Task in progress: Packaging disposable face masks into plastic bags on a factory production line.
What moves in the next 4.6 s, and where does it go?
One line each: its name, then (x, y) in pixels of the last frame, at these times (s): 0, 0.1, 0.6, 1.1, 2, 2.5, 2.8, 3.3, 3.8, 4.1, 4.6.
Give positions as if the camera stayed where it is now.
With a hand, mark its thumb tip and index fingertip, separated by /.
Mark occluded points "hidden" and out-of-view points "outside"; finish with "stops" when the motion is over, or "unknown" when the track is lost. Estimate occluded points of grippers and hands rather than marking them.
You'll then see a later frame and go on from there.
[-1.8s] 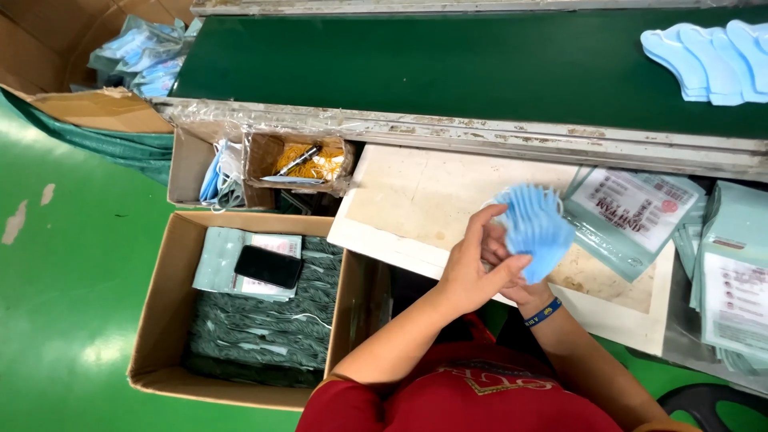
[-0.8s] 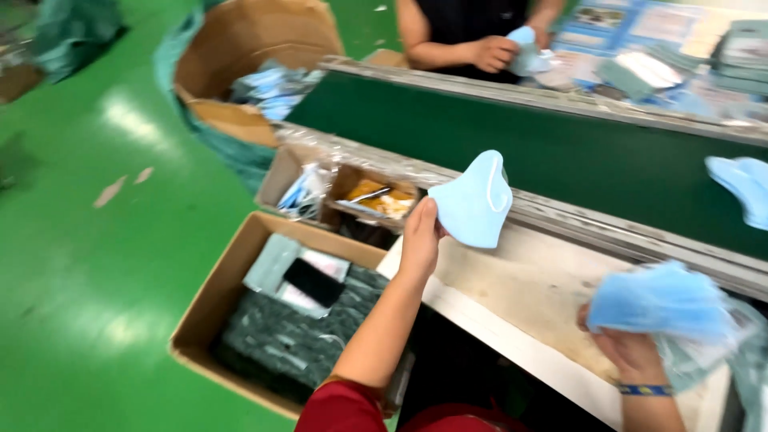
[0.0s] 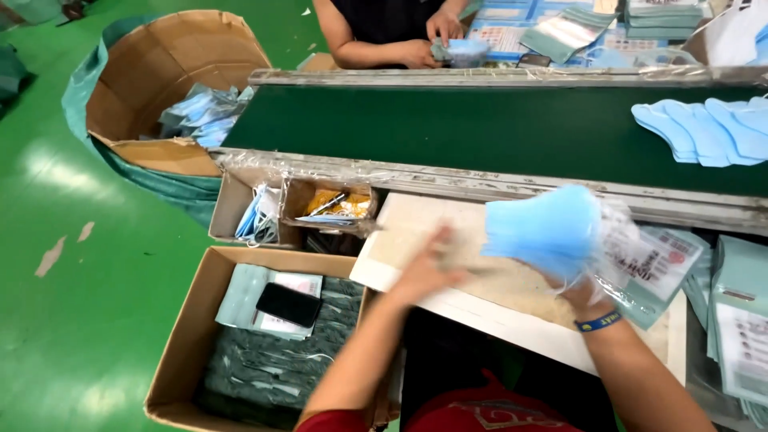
stack of blue face masks: (546, 230) (531, 232) (516, 290) (437, 231) (457, 239) (532, 225) (574, 224) (406, 163) (330, 142) (290, 122) (284, 121)
printed plastic bag: (648, 266) (648, 266) (648, 266) (629, 265) (615, 264) stops
left hand: (466, 278)/(446, 223) (505, 290)/(482, 222) (484, 306)/(487, 284) (412, 224)/(420, 207) (448, 237)/(447, 229) (524, 265)/(509, 217) (501, 254)/(499, 218) (393, 170)/(399, 153) (310, 152)/(314, 135) (279, 133)/(274, 117) (273, 134)/(271, 118)
right hand: (517, 261)/(519, 241) (502, 270)/(505, 253) (575, 305)/(565, 272) (580, 301)/(583, 288) (557, 292)/(560, 281) (552, 223)/(516, 212) (562, 202)/(552, 220) (481, 245)/(479, 218) (445, 302)/(444, 300) stops

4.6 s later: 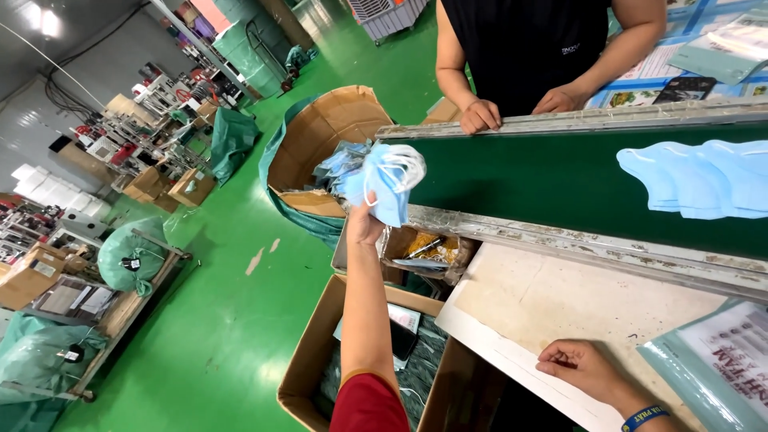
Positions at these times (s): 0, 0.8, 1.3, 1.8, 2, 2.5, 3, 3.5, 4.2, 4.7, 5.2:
stack of blue face masks: (384, 180) (396, 196) (390, 215) (395, 245) (402, 253) (411, 257) (414, 263) (423, 270) (430, 273) (486, 300) (549, 317)
left hand: (373, 193)/(376, 177) (367, 191)/(370, 180) (366, 201)/(372, 179) (376, 207)/(385, 199) (385, 213)/(393, 207) (399, 223)/(407, 219) (406, 231)/(413, 226) (412, 242)/(420, 234) (412, 238)/(424, 235) (467, 272)/(480, 265) (540, 305)/(568, 294)
right hand: (540, 368)/(540, 366) (543, 363)/(542, 360) (526, 317)/(524, 317) (476, 275)/(442, 245) (478, 277)/(439, 253) (473, 285)/(459, 259) (449, 290)/(459, 267) (457, 281)/(463, 265) (505, 278)/(497, 264) (592, 266)/(589, 264) (618, 251)/(615, 249)

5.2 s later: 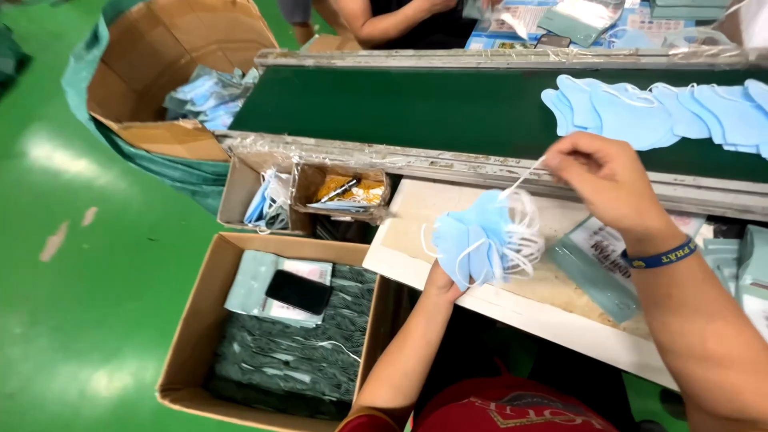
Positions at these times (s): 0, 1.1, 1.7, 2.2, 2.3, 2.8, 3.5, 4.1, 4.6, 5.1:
stack of blue face masks: (476, 240) (531, 273) (562, 304) (543, 303) (565, 306) (536, 331) (507, 330) (577, 290) (508, 265) (510, 256)
single blue face mask: (341, 205) (341, 205) (341, 205) (341, 205) (341, 205) (341, 205) (341, 205) (341, 205) (414, 157) hidden
blue face mask with loose ear loop: hidden hidden hidden hidden hidden (523, 319) (363, 243) (256, 200) hidden hidden
left hand: (460, 233)/(480, 221) (513, 289)/(525, 237) (576, 319)/(588, 300) (549, 316)/(567, 308) (581, 331)/(603, 308) (559, 290)/(556, 283) (343, 187)/(347, 184) (333, 189)/(311, 158) (377, 204)/(387, 183) (497, 275)/(499, 214)
right hand: (550, 166)/(545, 166) (523, 290)/(521, 269) (529, 334)/(532, 297) (544, 326)/(531, 289) (549, 347)/(537, 299) (547, 356)/(537, 324) (533, 335)/(525, 315) (558, 292)/(553, 270) (543, 273)/(543, 275) (511, 283)/(513, 247)

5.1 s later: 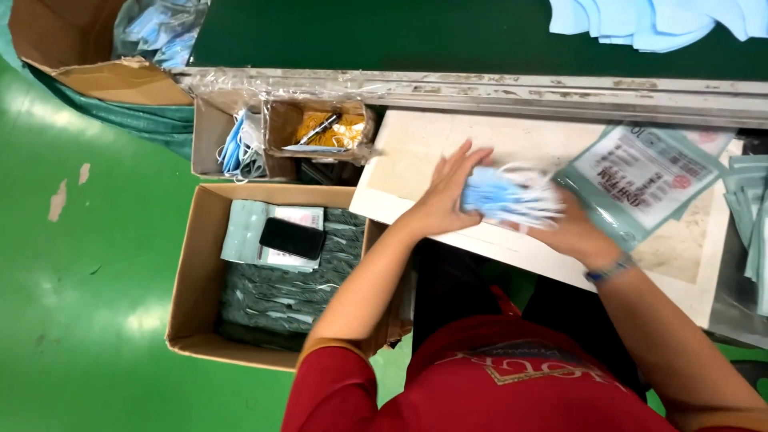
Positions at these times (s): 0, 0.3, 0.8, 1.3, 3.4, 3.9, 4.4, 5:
stack of blue face masks: (504, 196) (497, 200) (506, 219) (548, 268) hidden hidden hidden (583, 304)
printed plastic bag: (638, 180) (638, 180) (638, 180) (642, 171) hidden hidden hidden (588, 283)
left hand: (489, 218)/(491, 149) (490, 228)/(484, 178) (496, 237)/(495, 203) (522, 259)/(567, 220) unknown
right hand: (506, 225)/(509, 184) (508, 213)/(507, 189) (488, 253)/(490, 223) (585, 211)/(595, 214) unknown

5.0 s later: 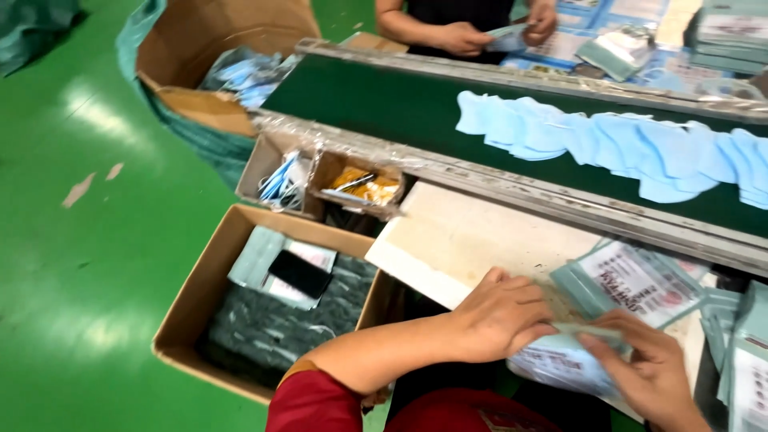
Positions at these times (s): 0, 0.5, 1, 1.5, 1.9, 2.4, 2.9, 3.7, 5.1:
stack of blue face masks: (562, 362) (357, 80) hidden hidden hidden hidden hidden hidden hidden
printed plastic bag: (569, 358) (340, 97) (264, 64) stops
stack of blue face masks: (510, 124) (510, 124) (510, 124) (648, 136) (646, 140) (553, 240) (503, 280) (527, 290) (555, 330)
printed plastic bag: (634, 283) (634, 283) (634, 283) (634, 283) (634, 283) (634, 283) (634, 283) (634, 283) (601, 280)
left hand: (546, 335)/(541, 324) (357, 150)/(334, 132) (515, 176)/(514, 168) (568, 167)/(543, 160) (630, 151)/(587, 125) (514, 260)/(525, 224) (490, 292)/(498, 258) (507, 296)/(514, 268) (535, 328)/(548, 313)
right hand: (587, 342)/(584, 330) (606, 224)/(610, 200) (578, 178)/(586, 159) (658, 177)/(683, 169) (613, 177)/(639, 156) (551, 279)/(574, 229) (513, 301)/(520, 263) (522, 310)/(526, 280) (597, 282)/(584, 275)

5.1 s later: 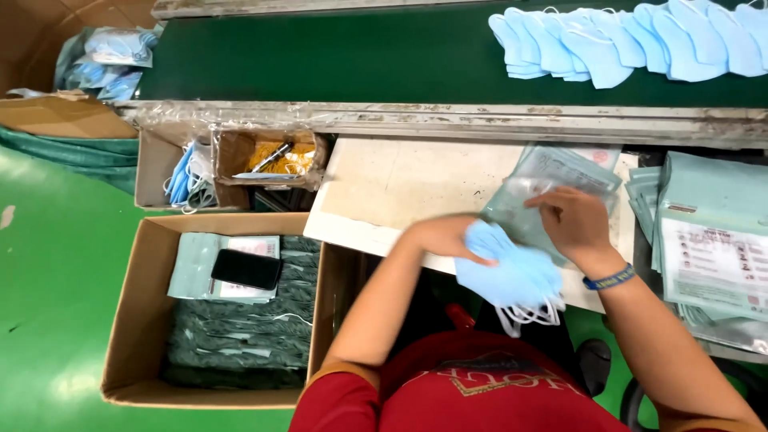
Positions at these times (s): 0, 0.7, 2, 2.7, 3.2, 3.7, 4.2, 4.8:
stack of blue face masks: (509, 274) (495, 194) (523, 283) (448, 189) hidden hidden hidden hidden
printed plastic bag: (546, 204) (537, 186) (524, 276) (449, 175) (68, 35) stops
stack of blue face masks: (546, 44) (546, 44) (546, 44) (546, 44) (570, 26) (595, 10) (493, 145) (445, 242)
left hand: (493, 269)/(503, 248) (485, 214)/(487, 208) (510, 274)/(503, 255) (383, 171)/(387, 171) (432, 113)/(419, 96) (570, 43)/(531, 25) (466, 177)/(462, 144) (446, 269)/(440, 217)
right hand: (543, 206)/(529, 203) (481, 241)/(484, 202) (533, 270)/(525, 260) (549, 178)/(553, 156) (590, 67)/(614, 43) (545, 89)/(560, 64) (509, 185)/(507, 124) (462, 262)/(463, 212)

